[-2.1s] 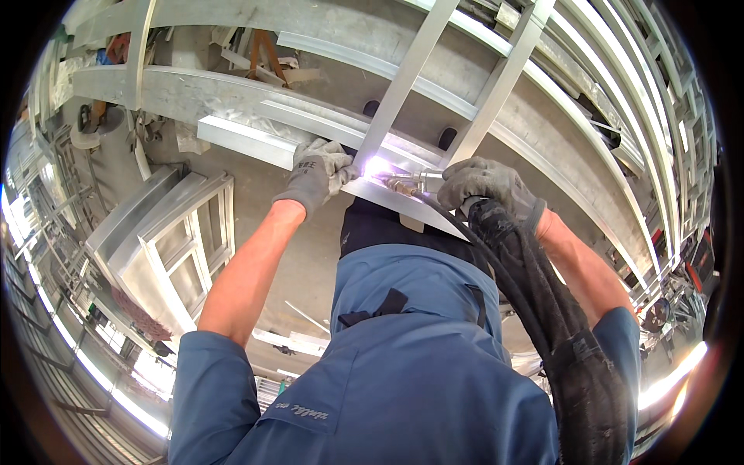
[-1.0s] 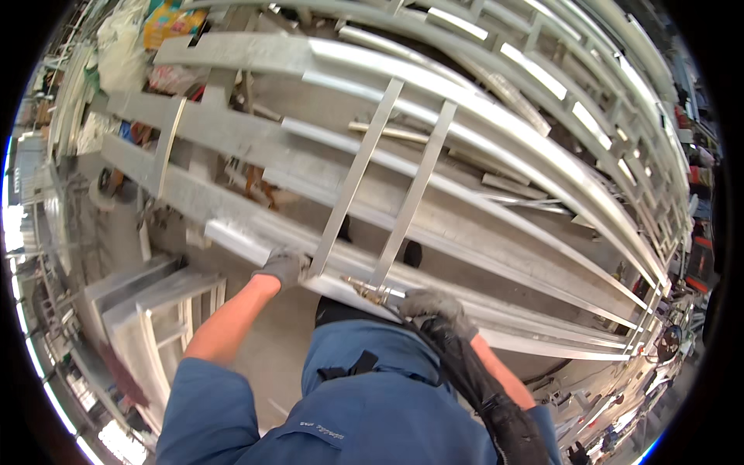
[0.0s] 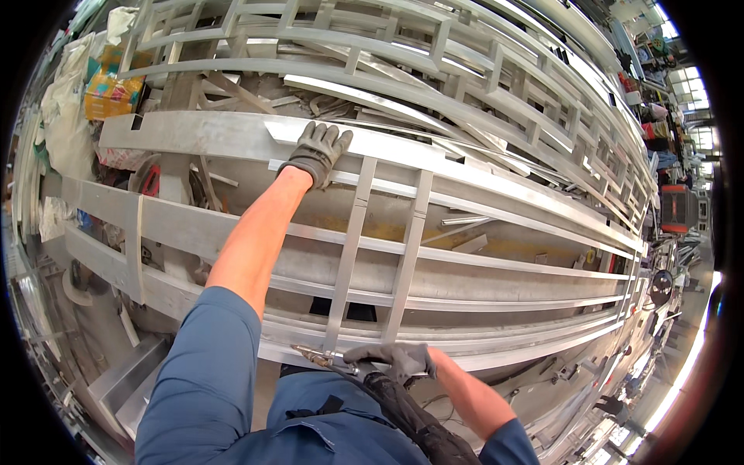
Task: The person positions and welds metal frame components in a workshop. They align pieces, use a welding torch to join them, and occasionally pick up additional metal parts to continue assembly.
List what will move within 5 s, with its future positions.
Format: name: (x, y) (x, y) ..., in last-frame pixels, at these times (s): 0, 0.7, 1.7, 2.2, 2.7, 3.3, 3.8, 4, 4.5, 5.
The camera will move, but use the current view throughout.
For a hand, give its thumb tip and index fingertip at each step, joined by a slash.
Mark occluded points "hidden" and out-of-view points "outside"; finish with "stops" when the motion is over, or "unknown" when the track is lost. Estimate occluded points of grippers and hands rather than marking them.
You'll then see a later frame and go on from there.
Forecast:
welding torch with black sleeved cable: (366, 374) (361, 302) (361, 302) (361, 302) (361, 302) (361, 302) (361, 302) (361, 302) (361, 302) (391, 322)
left hand: (323, 175)/(347, 131) (332, 187)/(347, 131) (353, 166)/(349, 132) (326, 193)/(350, 132) (324, 175)/(350, 130) (323, 183)/(361, 147) (324, 184)/(363, 154) (324, 183)/(364, 154) (324, 182)/(364, 152) (321, 180)/(355, 138)
right hand: (378, 378)/(350, 356) (350, 226)/(374, 216) (341, 215)/(364, 209) (339, 217)/(363, 209) (338, 217)/(362, 209) (339, 217)/(363, 209) (339, 217)/(361, 209) (338, 217)/(363, 208) (349, 221)/(365, 206) (393, 334)/(381, 317)

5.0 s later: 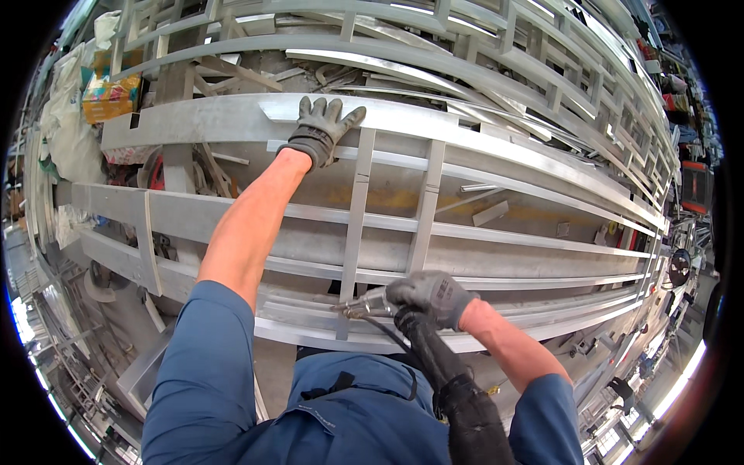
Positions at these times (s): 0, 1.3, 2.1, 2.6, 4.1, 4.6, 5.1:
welding torch with black sleeved cable: (401, 308) (458, 199) (450, 196) (451, 196) (489, 289) (523, 237) (514, 225)
short aluminum crossbar: (421, 237) (421, 237) (421, 237) (421, 237) (434, 238) (431, 234) (438, 230)
left hand: (328, 156)/(361, 109) (320, 163)/(359, 114) (323, 159)/(363, 115) (322, 157)/(362, 114) (437, 157)/(406, 117) (432, 155)/(404, 122) (436, 158)/(420, 139)
right hand: (403, 319)/(391, 302) (445, 207)/(449, 189) (442, 203)/(442, 185) (441, 203)/(443, 188) (480, 293)/(487, 279) (519, 248)/(527, 236) (512, 229)/(518, 216)

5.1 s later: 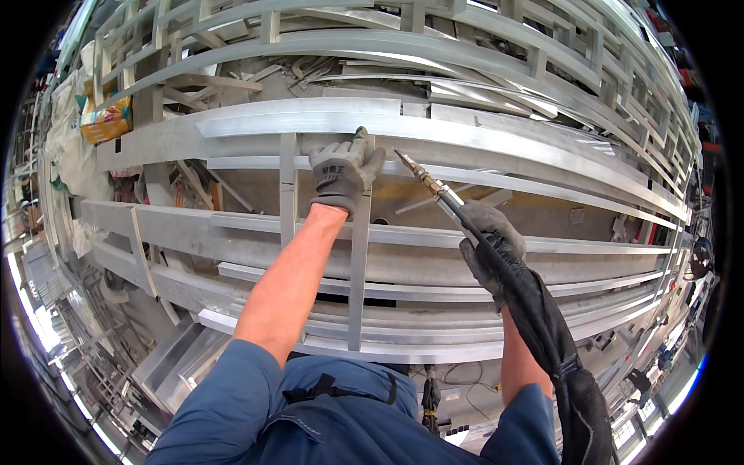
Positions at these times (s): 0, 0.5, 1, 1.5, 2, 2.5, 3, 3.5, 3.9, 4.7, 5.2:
welding torch with black sleeved cable: (474, 230) (469, 219) (469, 215) (463, 210) (459, 206) (458, 206) (461, 209) (486, 224) (448, 295) (295, 381) (269, 365)
left hand: (380, 152)/(362, 132) (378, 152)/(363, 133) (379, 155)/(362, 134) (381, 155)/(362, 133) (382, 155)/(363, 134) (381, 156)/(363, 134) (382, 155)/(365, 132) (381, 173)/(365, 140) (423, 319)/(446, 265) (362, 358)/(341, 350) (320, 333)/(308, 310)
right hand: (466, 238)/(470, 223) (462, 226)/(464, 211) (461, 223)/(462, 205) (456, 220)/(457, 200) (450, 215)/(454, 198) (446, 211)/(451, 199) (452, 217)/(454, 200) (477, 238)/(482, 215) (455, 269)/(450, 248) outside/(256, 463) outside/(238, 438)

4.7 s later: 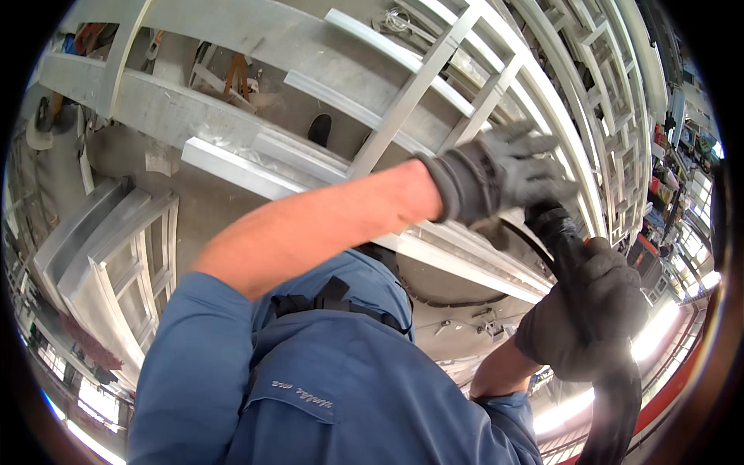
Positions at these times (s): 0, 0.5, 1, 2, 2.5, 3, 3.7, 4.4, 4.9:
welding torch with black sleeved cable: (541, 212) (417, 211) (398, 220) (398, 219) (396, 225) (388, 213) (311, 176) (307, 174) (303, 177)
left hand: (515, 218)/(571, 188) (414, 197)/(432, 162) (404, 196)/(419, 169) (401, 199)/(417, 176) (408, 196)/(417, 181) (402, 148)/(426, 143) (341, 154)/(356, 123) (340, 152)/(354, 131) (342, 150)/(352, 133)
right hand: (622, 348)/(607, 288) (473, 402)/(474, 323) (430, 386)/(433, 318) (423, 383)/(425, 316) (417, 398)/(423, 330) (440, 463)/(434, 376) (353, 398)/(288, 282) (302, 389)/(277, 277) (287, 400)/(272, 287)

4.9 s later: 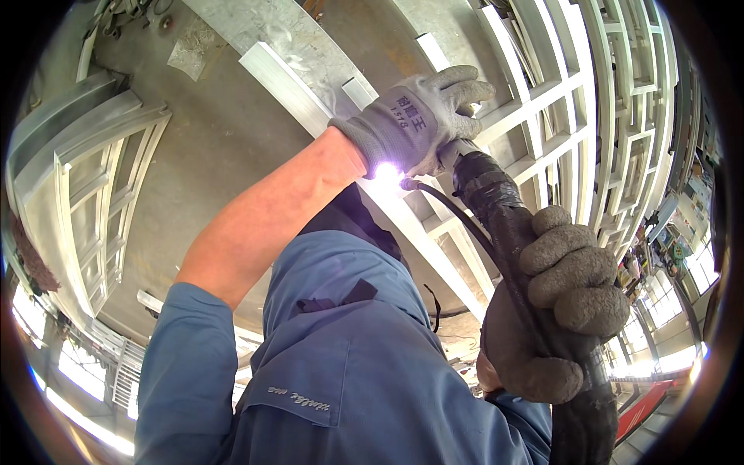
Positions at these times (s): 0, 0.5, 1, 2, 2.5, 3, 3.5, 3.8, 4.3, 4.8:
welding torch with black sleeved cable: (470, 165) (477, 176) (551, 234) (604, 95) (604, 73) stops
left hand: (448, 142)/(472, 133) (449, 148)/(478, 138) (498, 163)/(544, 155) (562, 106)/(589, 91) (562, 93)/(591, 83) (568, 87)/(592, 78) (571, 84)/(589, 76) (571, 85)/(587, 76) (566, 88)/(582, 77) (570, 91)/(585, 79)
right hand: (543, 424)/(565, 310) (538, 446)/(565, 336) outside/(586, 424) (642, 131)/(668, 146) (645, 108)/(670, 113) (639, 101)/(663, 106) (644, 95)/(664, 98) (639, 93)/(664, 96) stops

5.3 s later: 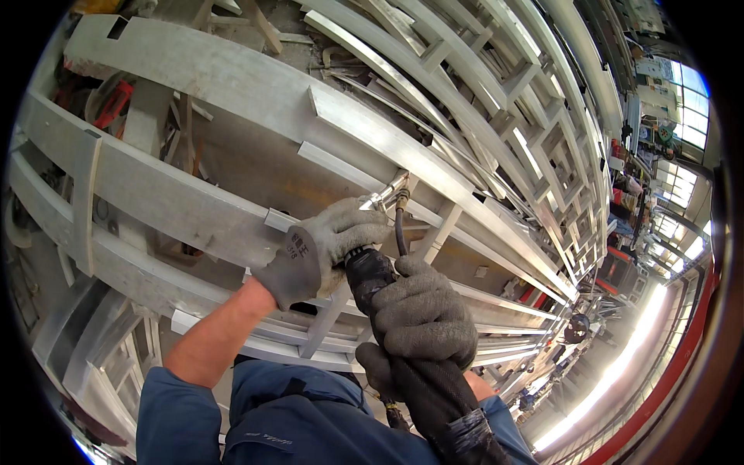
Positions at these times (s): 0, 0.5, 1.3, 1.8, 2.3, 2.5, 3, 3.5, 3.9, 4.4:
welding torch with black sleeved cable: (363, 256) (401, 272) (427, 266) (434, 269) (434, 270) (433, 271) (435, 275) (436, 279) (423, 294) (366, 271)
left hand: (369, 263)/(382, 235) (398, 276)/(415, 255) (417, 268)/(430, 247) (422, 270)/(440, 249) (425, 272)/(439, 252) (424, 273)/(439, 253) (425, 279)/(440, 255) (423, 281)/(443, 258) (419, 288)/(434, 266) (369, 266)/(383, 241)
right hand: (352, 355)/(383, 346) (393, 346)/(426, 341) (429, 332)/(458, 320) (437, 336)/(464, 323) (436, 335)/(461, 327) (435, 336)/(462, 328) (436, 342)/(463, 334) (434, 349)/(461, 341) (417, 375)/(441, 364) (363, 376)/(390, 364)

